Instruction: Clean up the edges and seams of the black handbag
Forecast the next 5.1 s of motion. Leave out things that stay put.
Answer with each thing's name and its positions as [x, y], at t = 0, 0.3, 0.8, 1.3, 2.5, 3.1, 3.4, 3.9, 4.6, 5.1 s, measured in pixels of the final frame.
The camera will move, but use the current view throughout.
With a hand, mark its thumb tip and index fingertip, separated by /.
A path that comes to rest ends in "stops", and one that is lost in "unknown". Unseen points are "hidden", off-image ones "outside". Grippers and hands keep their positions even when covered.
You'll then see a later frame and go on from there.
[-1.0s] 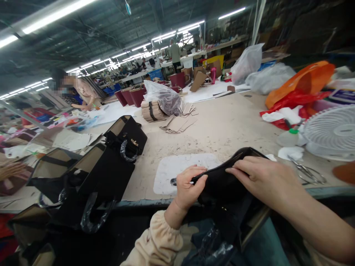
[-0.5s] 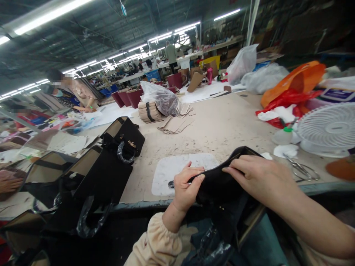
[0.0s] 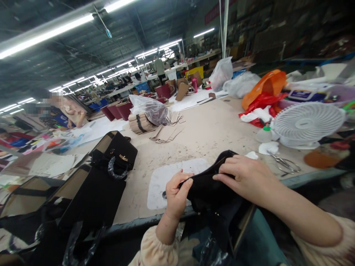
black handbag: [220, 198] [218, 197] [217, 196] [219, 194] [216, 190] [216, 189] [215, 192] [215, 192] [218, 192] [220, 192]
left hand: [190, 181]/[193, 182] [191, 180]/[194, 182] [194, 180]/[196, 179] [192, 169]/[194, 174] [193, 168]/[195, 173] [194, 169]/[196, 174] [194, 170]/[196, 174] [182, 174]/[188, 170] [189, 177]/[192, 175] [192, 178]/[190, 172]
right hand: [217, 175]/[224, 179] [214, 169]/[221, 173] [213, 165]/[220, 169] [218, 179]/[225, 181] [219, 155]/[226, 159] [219, 153]/[225, 157] [219, 153]/[222, 151] [217, 153]/[217, 149] stops

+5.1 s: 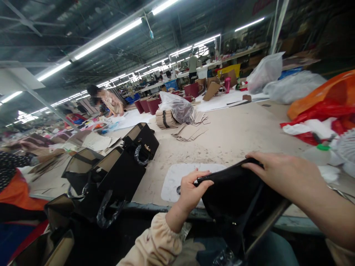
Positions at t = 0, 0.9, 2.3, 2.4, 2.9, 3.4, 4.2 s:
black handbag: [242, 205] [240, 200] [237, 200] [237, 199] [237, 200] [238, 200] [236, 197]
left hand: [211, 181]/[210, 175] [206, 175]/[208, 172] [240, 171]/[237, 168] [240, 169]/[236, 169] [241, 167]/[234, 172] [241, 172]/[232, 173] [231, 172]/[233, 172]
right hand: [246, 165]/[249, 158] [244, 163]/[249, 158] [251, 166]/[260, 170] [251, 164]/[259, 169] [252, 162]/[260, 166] [253, 163]/[260, 166] [250, 161]/[258, 164]

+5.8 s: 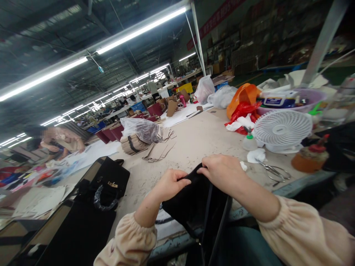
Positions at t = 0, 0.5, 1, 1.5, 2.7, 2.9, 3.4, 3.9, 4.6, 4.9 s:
black handbag: [198, 209] [201, 210] [203, 208] [203, 211] [206, 213] [206, 212] [208, 211] [209, 208] [200, 212] [206, 210]
left hand: [190, 182]/[190, 187] [197, 175]/[197, 178] [197, 172]/[195, 179] [197, 173]/[198, 178] [204, 166]/[204, 168] [206, 166]/[205, 166] [205, 165]/[204, 167] [205, 163]/[204, 165] [170, 170]/[180, 185] [183, 208]/[185, 201]
right hand: [201, 169]/[207, 169] [202, 168]/[207, 168] [207, 166]/[209, 165] [206, 166]/[207, 167] [220, 167]/[215, 158] [218, 168]/[214, 156] [217, 170]/[216, 163] [223, 190]/[225, 166] [226, 263]/[225, 228] [242, 252]/[246, 218]

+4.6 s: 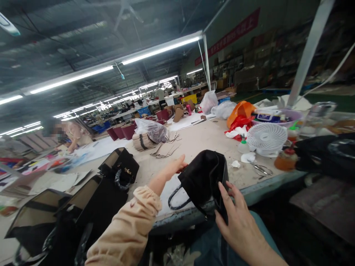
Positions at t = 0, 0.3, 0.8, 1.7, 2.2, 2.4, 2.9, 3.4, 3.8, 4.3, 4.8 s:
black handbag: [204, 181] [208, 180] [220, 184] [221, 178] [223, 178] [222, 178] [216, 179] [218, 178] [219, 178] [218, 177] [222, 173]
left hand: [184, 154]/[189, 168] [192, 179]/[193, 177] [201, 184]/[201, 180] [204, 185]/[205, 180] [205, 184]/[207, 181] [204, 184]/[207, 182] [193, 180]/[196, 179] [195, 181]/[198, 179] [200, 182]/[199, 178] [203, 186]/[197, 173] [205, 189]/[200, 174]
right hand: [220, 208]/[220, 185] [230, 204]/[234, 180] [240, 194]/[243, 170] [238, 190]/[241, 168] [239, 190]/[243, 168] [240, 191]/[243, 169] [236, 192]/[240, 169] [238, 191]/[241, 169] [238, 191]/[242, 169] [236, 194]/[243, 170] [212, 198]/[206, 187]

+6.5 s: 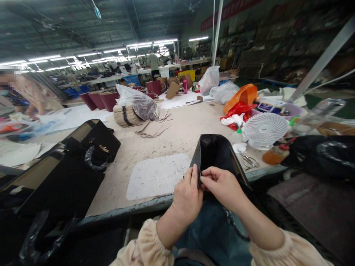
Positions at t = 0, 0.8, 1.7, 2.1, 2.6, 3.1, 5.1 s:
black handbag: [219, 162] [219, 161] [219, 161] [218, 162] [219, 161] [219, 161] [192, 166]
right hand: [203, 178]/[200, 178] [203, 181]/[202, 178] [197, 179]/[199, 177] [196, 179]/[199, 177] [192, 174]/[194, 176] [190, 174]/[193, 176] [221, 170]/[219, 171]

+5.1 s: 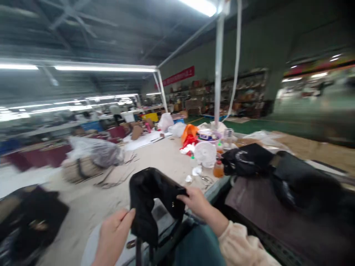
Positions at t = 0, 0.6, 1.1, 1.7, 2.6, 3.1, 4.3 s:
black handbag: [155, 203] [147, 206] [147, 205] [147, 204] [148, 204] [143, 199] [143, 199]
right hand: [179, 197]/[179, 198] [164, 195]/[161, 192] [163, 190]/[162, 192] [163, 188]/[160, 188] [159, 186]/[159, 188] [156, 179]/[157, 182] [152, 178]/[154, 180]

